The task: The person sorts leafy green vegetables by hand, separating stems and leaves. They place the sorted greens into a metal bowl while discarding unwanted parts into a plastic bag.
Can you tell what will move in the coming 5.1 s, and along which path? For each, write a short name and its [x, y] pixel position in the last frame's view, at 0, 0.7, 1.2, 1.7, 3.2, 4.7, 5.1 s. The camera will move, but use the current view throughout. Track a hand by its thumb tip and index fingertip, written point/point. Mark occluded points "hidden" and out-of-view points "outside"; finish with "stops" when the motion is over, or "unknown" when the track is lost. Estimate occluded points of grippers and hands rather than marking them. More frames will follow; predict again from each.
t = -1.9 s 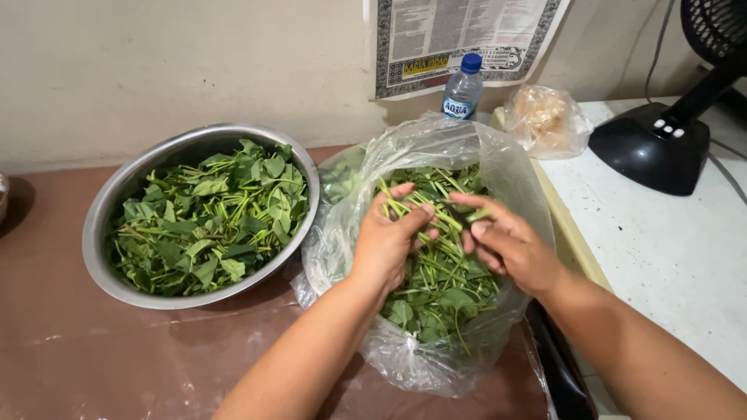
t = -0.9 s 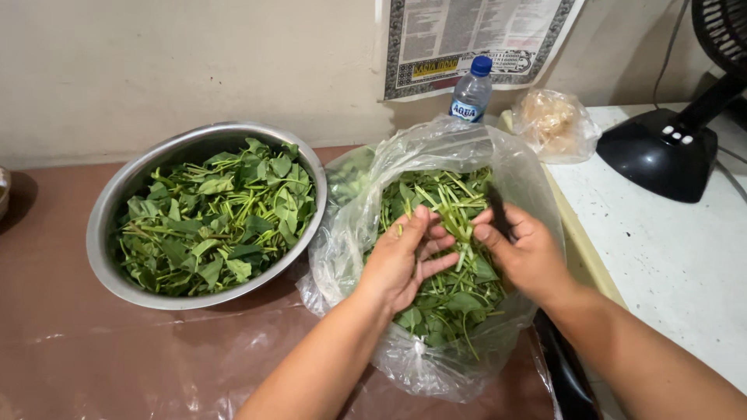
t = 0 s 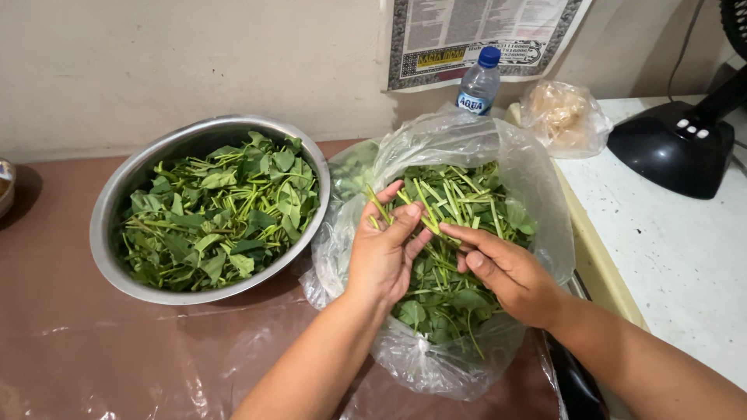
small dark-bladed knife: [460, 244] [463, 243] [468, 238] [476, 240] [485, 243] [486, 240] [482, 247]
bunch of green stems: [411, 213] [412, 217] [418, 212] [428, 221] [450, 236] [429, 233] [420, 224]
left hand: [412, 210]/[397, 187] [419, 216]/[403, 195] [420, 215]/[411, 190] [434, 226]/[421, 202] [450, 239]/[446, 231] [452, 231]/[449, 219] [428, 221]/[418, 200]
right hand: [470, 259]/[446, 229] [470, 256]/[453, 230] [477, 255]/[458, 227] [478, 254]/[460, 229] [473, 250]/[458, 225] [472, 253]/[468, 245] [495, 242]/[466, 231]

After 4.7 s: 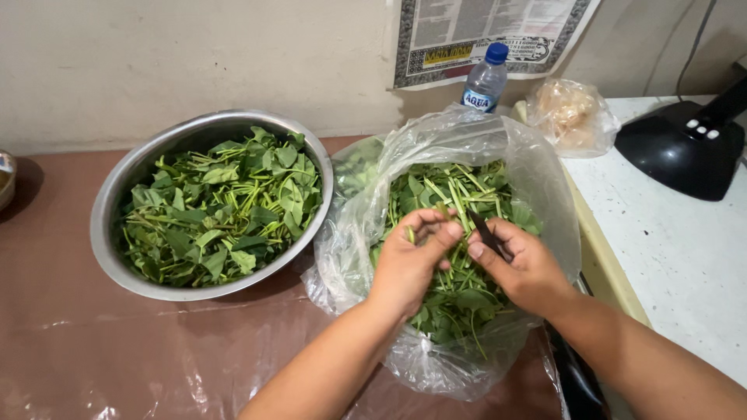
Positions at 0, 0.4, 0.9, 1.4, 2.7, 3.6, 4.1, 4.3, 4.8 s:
small dark-bladed knife: [488, 238] [483, 245] [475, 242] [473, 241] [477, 236] [489, 228] [489, 248] [476, 248] [510, 223]
bunch of green stems: [430, 230] [421, 221] [421, 216] [424, 217] [450, 228] [409, 237] [431, 248] [447, 251] [479, 228]
left hand: [453, 229]/[450, 217] [429, 218]/[420, 197] [416, 210]/[406, 192] [418, 212]/[408, 196] [434, 222]/[434, 211] [443, 230]/[439, 214] [417, 212]/[437, 192] [433, 222]/[455, 198] [455, 238]/[447, 188]
right hand: [474, 251]/[470, 243] [496, 240]/[467, 229] [486, 259]/[457, 226] [481, 256]/[454, 227] [481, 249]/[458, 224] [492, 236]/[471, 210] [468, 267]/[465, 253] [455, 274]/[457, 256] [492, 239]/[482, 229]

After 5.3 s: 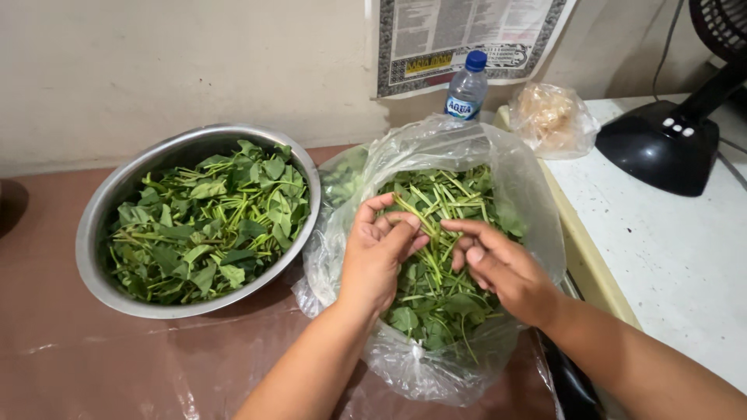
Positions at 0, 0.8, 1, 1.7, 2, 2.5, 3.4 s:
small dark-bladed knife: [463, 236] [453, 245] [453, 243] [450, 244] [448, 243] [460, 243] [482, 214]
bunch of green stems: [416, 217] [417, 221] [417, 221] [430, 234] [438, 238] [450, 248] hidden
left hand: [409, 222]/[397, 200] [408, 219]/[390, 200] [407, 222]/[391, 204] [412, 226]/[408, 217] [420, 235]/[419, 226] [433, 243]/[431, 236] [427, 254]/[424, 241]
right hand: [474, 252]/[448, 227] [461, 259]/[440, 229] [460, 259]/[440, 231] [458, 259]/[440, 233] [459, 258]/[441, 230] [466, 255]/[448, 231] [490, 219]/[471, 201]

